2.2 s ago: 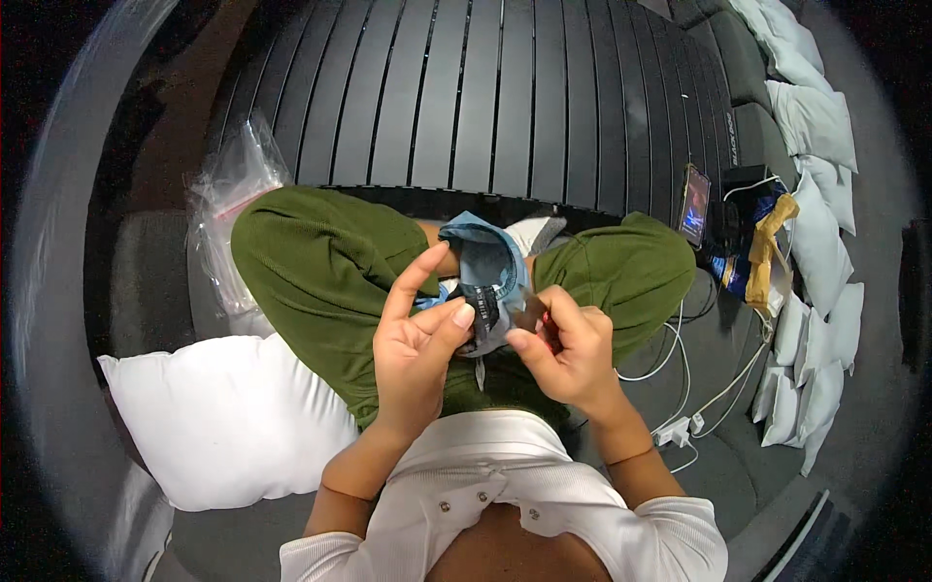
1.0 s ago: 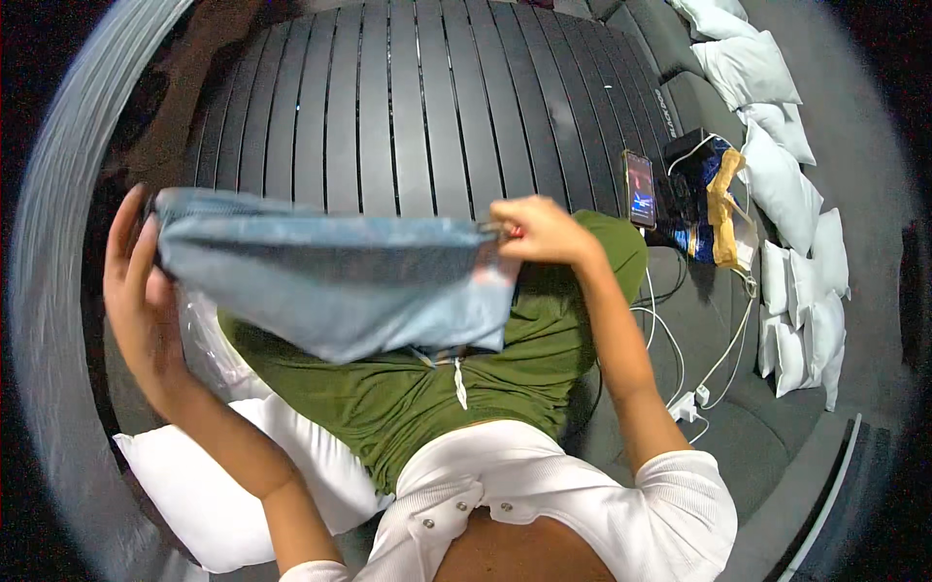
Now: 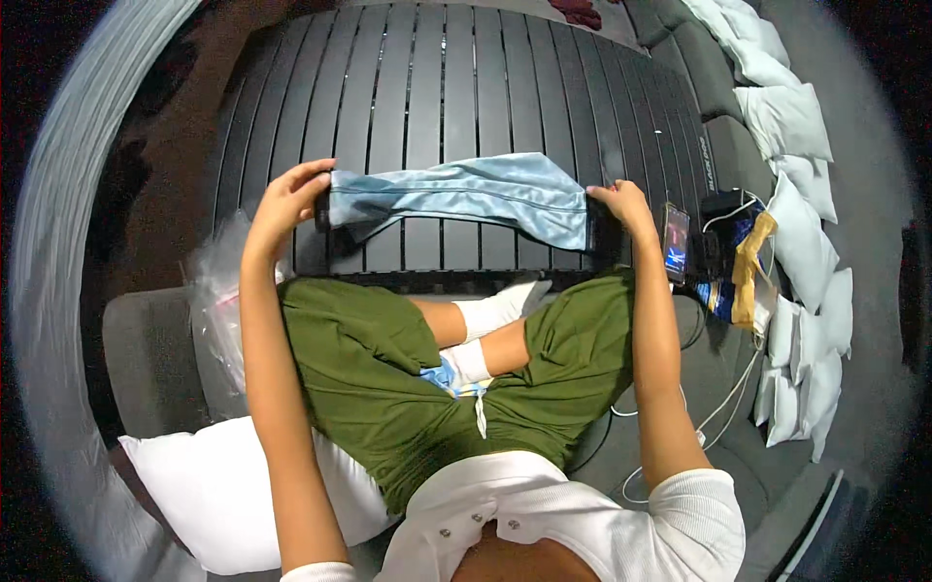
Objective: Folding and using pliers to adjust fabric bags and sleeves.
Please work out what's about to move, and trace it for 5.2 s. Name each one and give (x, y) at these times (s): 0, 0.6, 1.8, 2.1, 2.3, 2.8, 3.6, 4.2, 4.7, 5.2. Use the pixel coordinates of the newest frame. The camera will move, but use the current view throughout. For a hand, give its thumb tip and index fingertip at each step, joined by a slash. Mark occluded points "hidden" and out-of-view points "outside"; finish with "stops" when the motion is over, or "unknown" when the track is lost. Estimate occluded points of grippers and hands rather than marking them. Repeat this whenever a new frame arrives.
camouflage fabric sleeve with light blue inside: (463, 194) (459, 196) (465, 194) (463, 195) (468, 199) (457, 203) (354, 362) (432, 461) outside (370, 467)
red-handled thread snips: (613, 189) (594, 193) (661, 187) (675, 189) (680, 191) (678, 190) (640, 256) (558, 354) (513, 510) (428, 290)
left hand: (328, 186)/(334, 165) (318, 177)/(320, 156) (299, 193)/(292, 141) (306, 196)/(296, 137) (324, 217)/(311, 138) (325, 240)/(314, 134) (229, 492)/(182, 423) (378, 500)/(365, 427) outside (250, 474)/(233, 434)
right hand: (591, 194)/(613, 202) (575, 210)/(592, 202) (651, 157)/(672, 170) (667, 160)/(684, 176) (671, 166)/(685, 179) (669, 165)/(678, 173) (634, 245)/(635, 227) (542, 366)/(545, 333) (514, 581)/(512, 501) (411, 354)/(438, 307)

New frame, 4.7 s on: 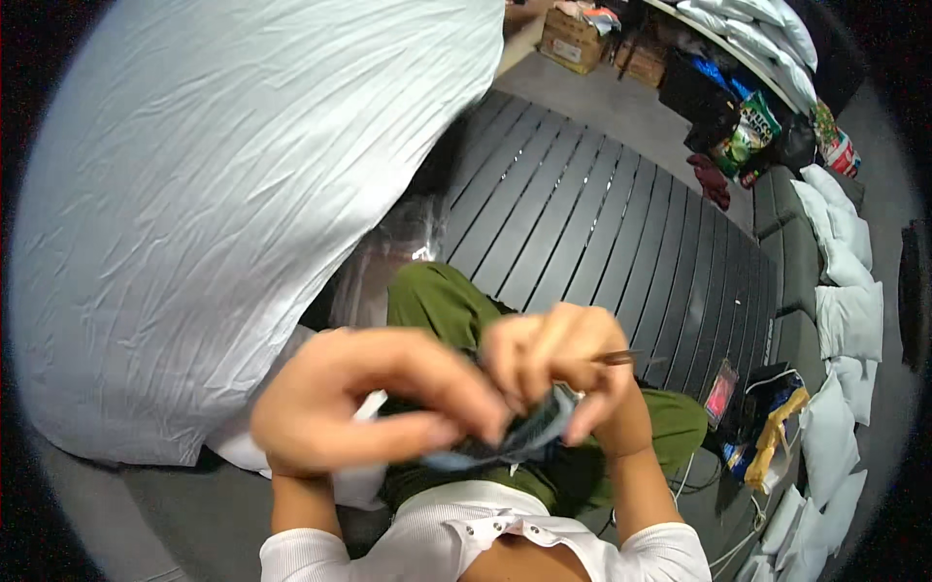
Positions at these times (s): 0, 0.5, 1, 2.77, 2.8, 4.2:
camouflage fabric sleeve with light blue inside: (532, 434) (456, 388) (474, 403) (465, 413) (466, 413) (358, 370)
red-handled thread snips: (612, 359) (569, 287) (528, 303) (487, 340) (486, 341) hidden
left hand: (444, 440)/(471, 417) (349, 339)/(356, 308) (471, 359)/(468, 360) (436, 396)/(417, 400) (438, 403)/(415, 401) (253, 399)/(149, 336)
right hand: (582, 443)/(602, 374) (540, 319)/(565, 305) (495, 348)/(533, 319) (481, 396)/(498, 345) (482, 396)/(499, 345) (547, 376)/(548, 383)

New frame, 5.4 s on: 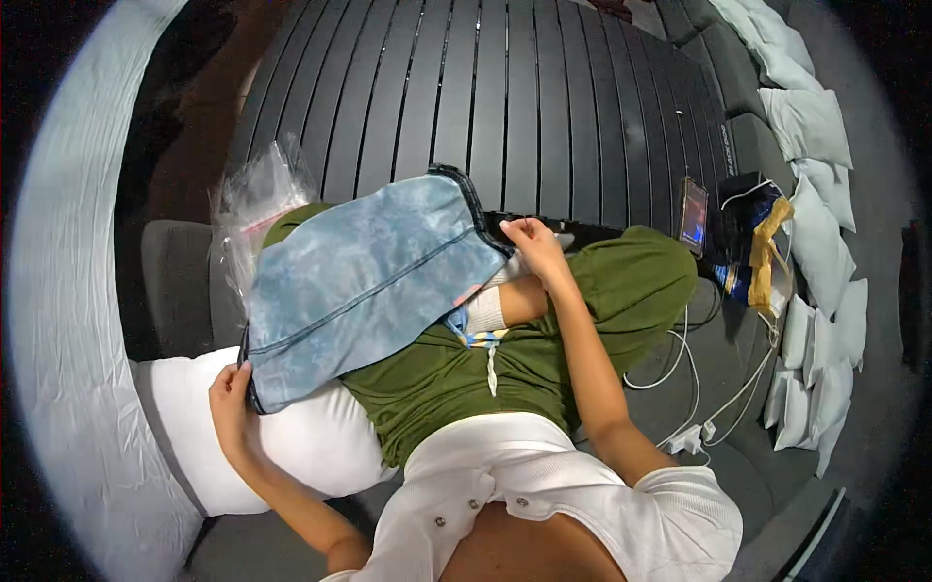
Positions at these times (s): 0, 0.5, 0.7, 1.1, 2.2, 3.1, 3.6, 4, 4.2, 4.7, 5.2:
camouflage fabric sleeve with light blue inside: (371, 284) (406, 300) (407, 282) (450, 312) (387, 296) (388, 300) (393, 298) (392, 302) (388, 302) (383, 301) (380, 305)
red-handled thread snips: hidden hidden (574, 251) (628, 235) (550, 313) (539, 311) (579, 290) (557, 331) (584, 299) (549, 313) (554, 308)
left hand: (241, 366)/(246, 364) (428, 220)/(437, 193) (526, 203)/(533, 190) (556, 272)/(505, 266) (483, 320)/(488, 306) (490, 327)/(502, 302) (497, 324)/(507, 287) (502, 311)/(519, 300) (503, 310)/(508, 303) (505, 321)/(507, 309) (507, 323)/(502, 310)
right hand: (504, 223)/(508, 229) (505, 237)/(513, 236) (549, 243)/(554, 245) (586, 251)/(575, 257) (507, 337)/(548, 304) (507, 328)/(548, 321) (543, 306)/(581, 301) (510, 354)/(557, 324) (577, 315)/(583, 307) (526, 335)/(564, 316) (539, 324)/(578, 317)

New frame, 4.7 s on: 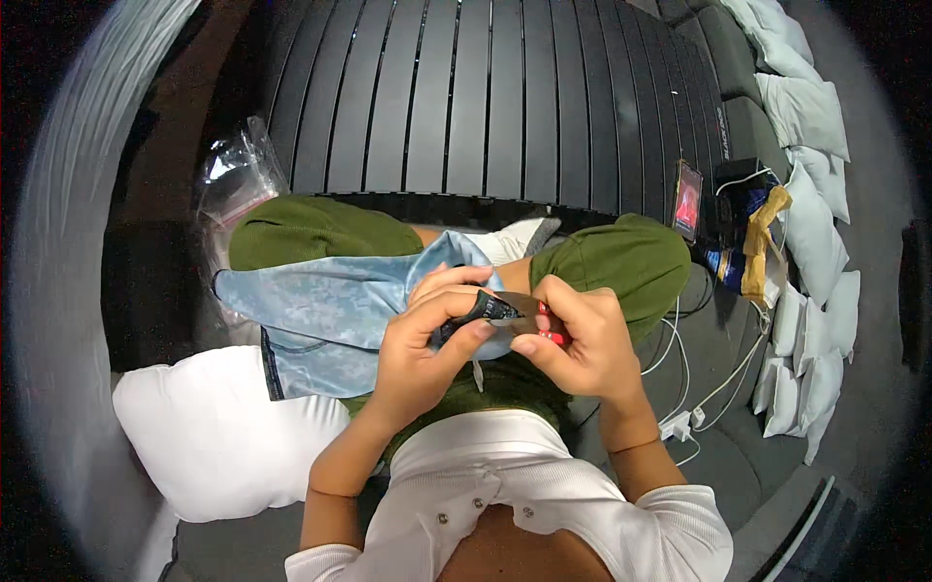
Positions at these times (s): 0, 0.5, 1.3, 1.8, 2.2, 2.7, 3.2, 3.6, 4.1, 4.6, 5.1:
red-handled thread snips: (536, 319) (541, 314) (530, 320) (522, 320) (519, 317) (524, 311) (544, 306) (512, 312) (517, 306) (508, 316) (538, 310)
left hand: (488, 328)/(490, 314) (490, 329)/(484, 315) (479, 323)/(477, 314) (465, 320)/(466, 319) (452, 307)/(460, 312) (457, 291)/(468, 298) (450, 280)/(471, 296) (452, 287)/(475, 296) (449, 291)/(475, 300) (454, 297)/(475, 305) (442, 293)/(465, 291)
right hand: (511, 345)/(552, 321) (525, 333)/(568, 322) (507, 344)/(550, 324) (498, 348)/(537, 324) (498, 343)/(540, 321) (502, 335)/(541, 317) (526, 322)/(563, 310) (495, 333)/(536, 321) (500, 320)/(538, 318) (493, 335)/(531, 324) (517, 325)/(553, 316)

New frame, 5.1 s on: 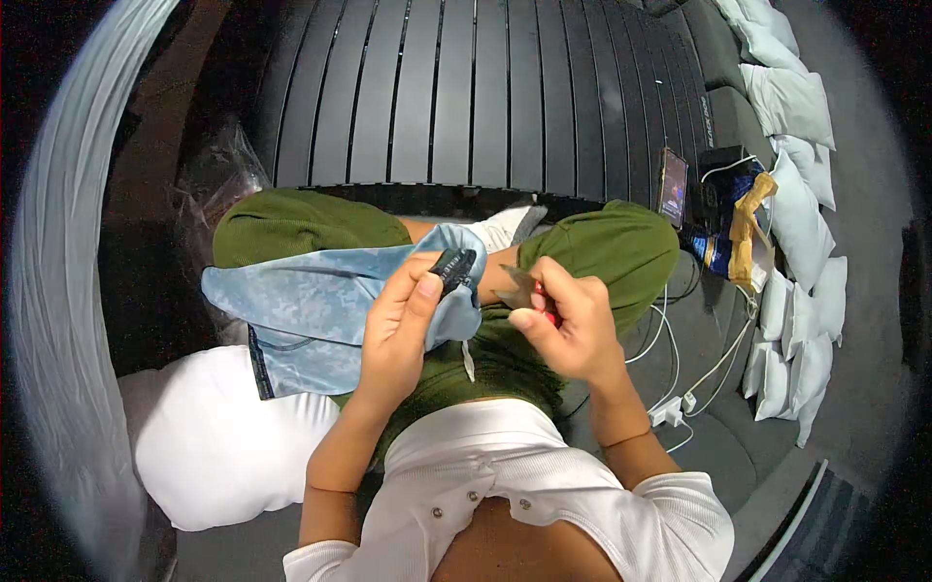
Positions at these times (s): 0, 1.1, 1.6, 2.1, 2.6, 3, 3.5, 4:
red-handled thread snips: (530, 295) (529, 296) (507, 305) (504, 302) (538, 288) (509, 304) (524, 293) (501, 293)
left hand: (433, 282)/(456, 279) (455, 308)/(446, 302) (463, 307)/(458, 282) (461, 309)/(465, 260) (466, 311)/(464, 262) (464, 309)/(469, 260) (469, 306)/(469, 257) (460, 303)/(440, 235)
right hand: (510, 312)/(545, 302) (506, 316)/(542, 306) (488, 326)/(524, 311) (486, 315)/(533, 311) (509, 303)/(552, 297) (492, 321)/(538, 308) (500, 309)/(546, 301) (483, 308)/(534, 302)

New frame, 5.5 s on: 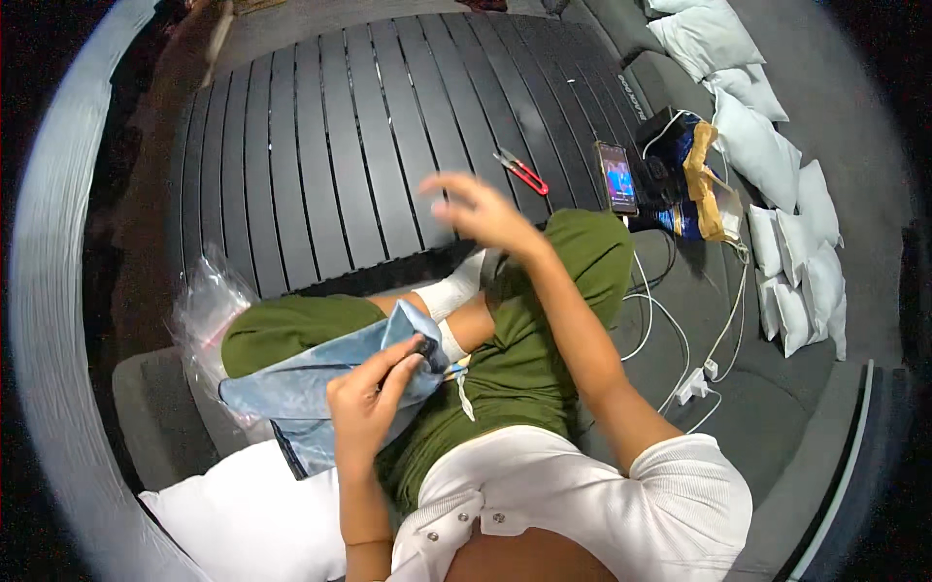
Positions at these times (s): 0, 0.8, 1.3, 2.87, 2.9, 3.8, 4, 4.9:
camouflage fabric sleeve with light blue inside: (320, 386) (400, 153) (412, 134) (372, 275) (374, 278) (524, 168) (529, 188) (405, 177)
left hand: (405, 358)/(399, 334) (278, 41)/(267, 44) (374, 250)/(363, 221) (273, 211)/(284, 219) (260, 213)/(273, 219) (447, 227)/(417, 217) (362, 221)/(360, 211) (293, 206)/(286, 213)
right hand: (444, 211)/(442, 188) (507, 35)/(485, 21) (483, 253)/(465, 238) (407, 217)/(367, 227) (418, 224)/(380, 233) (651, 76)/(639, 74) (699, 59)/(683, 55) (518, 128)/(508, 118)

